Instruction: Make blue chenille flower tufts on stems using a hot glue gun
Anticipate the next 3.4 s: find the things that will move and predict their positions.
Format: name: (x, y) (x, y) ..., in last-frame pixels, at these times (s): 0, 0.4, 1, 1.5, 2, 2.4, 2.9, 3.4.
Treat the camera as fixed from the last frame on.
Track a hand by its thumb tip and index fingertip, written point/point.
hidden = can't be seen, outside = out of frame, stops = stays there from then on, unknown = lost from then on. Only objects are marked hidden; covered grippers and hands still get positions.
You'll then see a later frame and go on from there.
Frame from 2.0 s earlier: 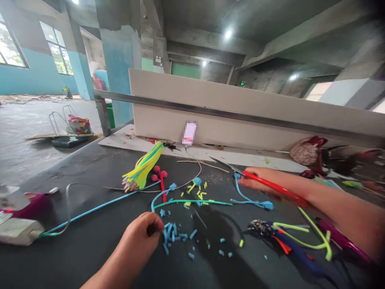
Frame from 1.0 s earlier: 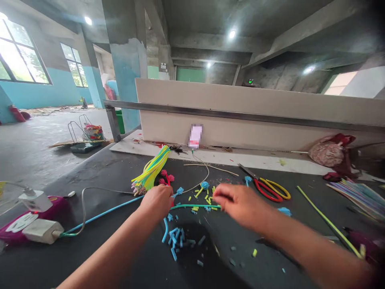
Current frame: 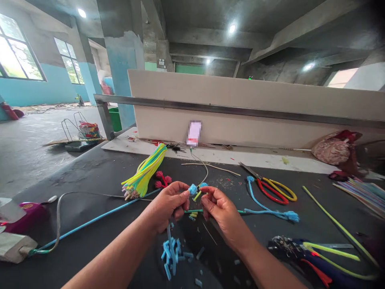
blue chenille flower on stem: (174, 215) (177, 223) (176, 225) (179, 227) (181, 222) (183, 229) (179, 227) (182, 224)
left hand: (191, 189)/(190, 193) (198, 202)/(195, 204) (198, 204)/(194, 207) (198, 205)/(196, 210) (191, 200)/(190, 208) (204, 205)/(200, 214) (193, 203)/(190, 205) (189, 198)/(187, 206)
right hand: (202, 197)/(200, 192) (201, 202)/(200, 199) (202, 206)/(201, 205) (201, 205)/(201, 201) (206, 201)/(206, 201) (206, 208)/(205, 206) (288, 207)/(280, 187) outside/(337, 278)

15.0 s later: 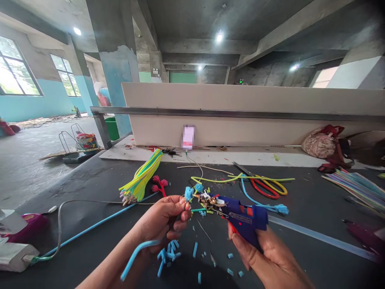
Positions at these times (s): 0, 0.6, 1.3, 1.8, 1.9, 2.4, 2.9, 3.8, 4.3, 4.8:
blue chenille flower on stem: (163, 238) (164, 238) (157, 230) (159, 230) (159, 231) (169, 234) stops
blue hot glue gun: (242, 216) (240, 216) (275, 231) (275, 235) stops
short blue chenille piece: (195, 250) (195, 250) (195, 250) (192, 249) (191, 250) (202, 219) (200, 212) hidden hidden hidden
left hand: (188, 204)/(185, 209) (189, 204)/(186, 211) (183, 203)/(180, 210) (185, 205)/(182, 211) (186, 205)/(183, 211) (195, 209)/(188, 218) (194, 209)/(188, 218) (195, 215)/(188, 222) (196, 213)/(189, 224) (196, 215)/(190, 225)
right hand: (232, 231)/(225, 221) (233, 233)/(226, 227) (280, 225)/(281, 249) (200, 249)/(189, 245) (202, 247)/(194, 249) (208, 215)/(206, 220) (207, 206)/(206, 216) (203, 206)/(203, 215) (201, 210)/(197, 197) (199, 209)/(197, 207)

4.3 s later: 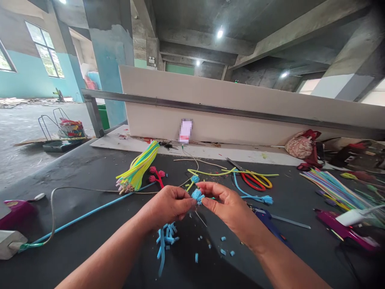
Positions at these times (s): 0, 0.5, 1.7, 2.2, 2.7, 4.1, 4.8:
blue chenille flower on stem: (169, 219) (169, 219) (173, 220) (170, 222) (169, 223) (179, 201) (176, 211)
left hand: (199, 200)/(190, 210) (198, 202)/(191, 212) (195, 198)/(190, 204) (198, 201)/(192, 197) (199, 202)/(193, 200) (199, 187)/(191, 192) (194, 195)/(189, 196)
right hand: (202, 197)/(198, 186) (201, 196)/(198, 195) (197, 200)/(196, 190) (190, 207)/(194, 204) (189, 205)/(193, 204) (201, 185)/(202, 187) (199, 191)/(203, 193)

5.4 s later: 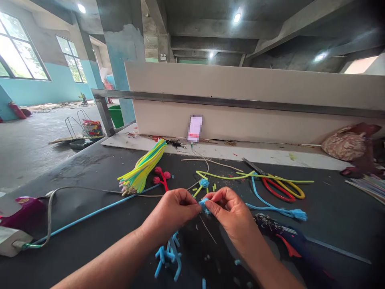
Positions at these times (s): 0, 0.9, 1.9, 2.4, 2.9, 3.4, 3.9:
blue chenille flower on stem: (179, 227) (180, 221) (162, 201) (157, 198) (164, 202) (170, 204) (172, 210)
short blue chenille piece: hidden hidden hidden (167, 248) (185, 259) stops
left hand: (201, 207)/(195, 209) (201, 207)/(195, 208) (174, 182)/(171, 184) (174, 181)/(168, 188) (183, 189)/(177, 195) (185, 193)/(179, 197) (190, 202)/(184, 205)
right hand: (206, 200)/(214, 204) (210, 202)/(207, 196) (196, 219)/(191, 211) (172, 247)/(168, 248) (192, 244)/(187, 251) (188, 228)/(183, 236) (206, 205)/(203, 204)

